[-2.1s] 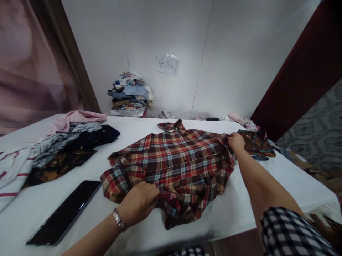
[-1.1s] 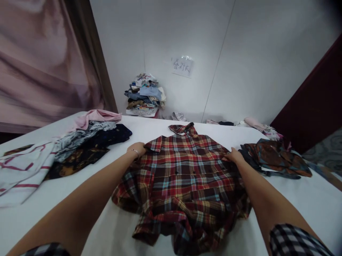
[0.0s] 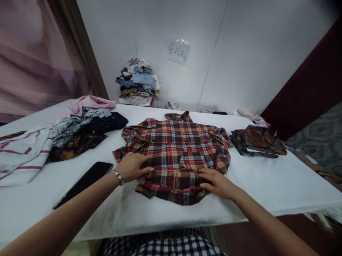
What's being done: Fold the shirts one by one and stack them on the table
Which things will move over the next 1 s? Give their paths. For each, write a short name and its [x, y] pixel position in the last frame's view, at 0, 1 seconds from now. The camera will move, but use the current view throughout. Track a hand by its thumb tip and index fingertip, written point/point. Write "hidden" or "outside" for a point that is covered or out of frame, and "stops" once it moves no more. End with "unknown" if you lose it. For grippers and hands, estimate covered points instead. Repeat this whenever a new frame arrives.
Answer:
left hand: [152, 168]/[153, 157] [140, 189]/[142, 179]
right hand: [202, 185]/[196, 177] [220, 199]/[211, 196]

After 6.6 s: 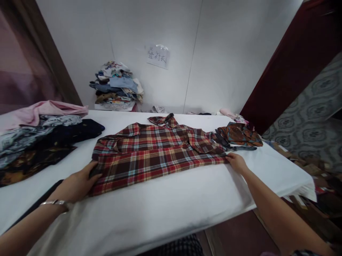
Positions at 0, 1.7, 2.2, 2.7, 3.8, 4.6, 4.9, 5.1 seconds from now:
left hand: [100, 170]/[96, 163] [130, 136]/[134, 127] [113, 151]/[116, 150] [110, 157]/[113, 155] [171, 143]/[168, 144] [156, 158]/[154, 158] [126, 194]/[132, 182] [116, 185]/[122, 185]
right hand: [227, 156]/[225, 157] [210, 156]/[208, 155] [221, 155]/[218, 156] [227, 153]/[224, 150] [206, 166]/[198, 159] [208, 162]/[201, 156] [209, 157]/[204, 153] [209, 157]/[204, 154]

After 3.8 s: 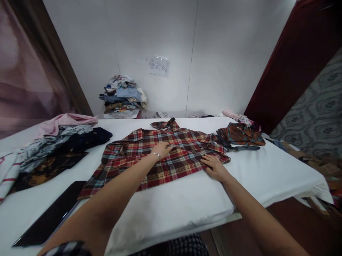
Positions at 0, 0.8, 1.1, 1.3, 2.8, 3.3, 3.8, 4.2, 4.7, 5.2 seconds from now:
left hand: [172, 147]/[170, 147] [158, 161]/[157, 161] [132, 194]/[137, 184] [122, 186]/[128, 186] [115, 186]/[120, 176] unknown
right hand: [207, 168]/[199, 161] [210, 163]/[203, 158] [210, 159]/[205, 155] [210, 159]/[205, 156] [226, 157]/[221, 154] [229, 151]/[224, 149] [218, 154]/[212, 146] [182, 168]/[179, 160] [182, 170]/[177, 163] [182, 170]/[176, 163]

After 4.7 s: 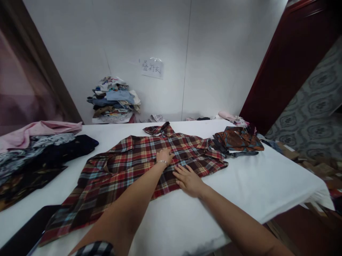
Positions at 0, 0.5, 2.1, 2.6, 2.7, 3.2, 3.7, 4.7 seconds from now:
red and brown plaid shirt: [147, 165] [148, 168] [152, 174] [153, 173] [153, 171] [143, 177] [148, 178] [140, 177]
left hand: [174, 153]/[172, 156] [154, 179]/[154, 168] [108, 147]/[111, 148] [108, 146]/[112, 147] unknown
right hand: [176, 182]/[172, 173] [177, 183]/[171, 174] [167, 129]/[171, 127] [171, 120]/[171, 119] [174, 117]/[175, 116] [194, 159]/[195, 143] [201, 178]/[194, 160] [199, 175]/[190, 162]

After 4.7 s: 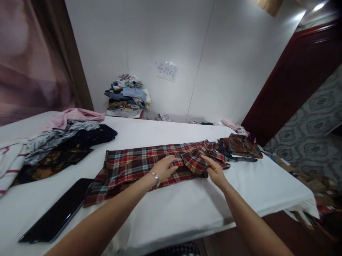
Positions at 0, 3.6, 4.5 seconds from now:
red and brown plaid shirt: [158, 165] [159, 169] [175, 165]
right hand: [206, 169]/[200, 158] [204, 146]/[204, 145] [177, 156]/[177, 152]

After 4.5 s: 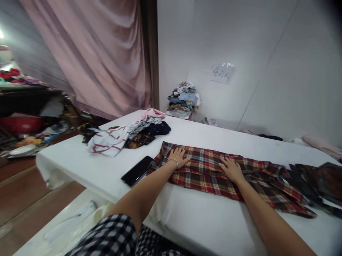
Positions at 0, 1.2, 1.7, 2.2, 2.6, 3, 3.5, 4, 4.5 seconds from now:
red and brown plaid shirt: [216, 173] [234, 178] [240, 176] [233, 175] [223, 174] [216, 173] [214, 172] stops
right hand: [220, 164]/[220, 159] [215, 167]/[212, 161] [244, 161]/[239, 157] [208, 174]/[208, 163] [207, 166]/[208, 157] [217, 161]/[217, 154] [238, 163]/[240, 160] [256, 168]/[256, 169] [270, 165]/[266, 165]

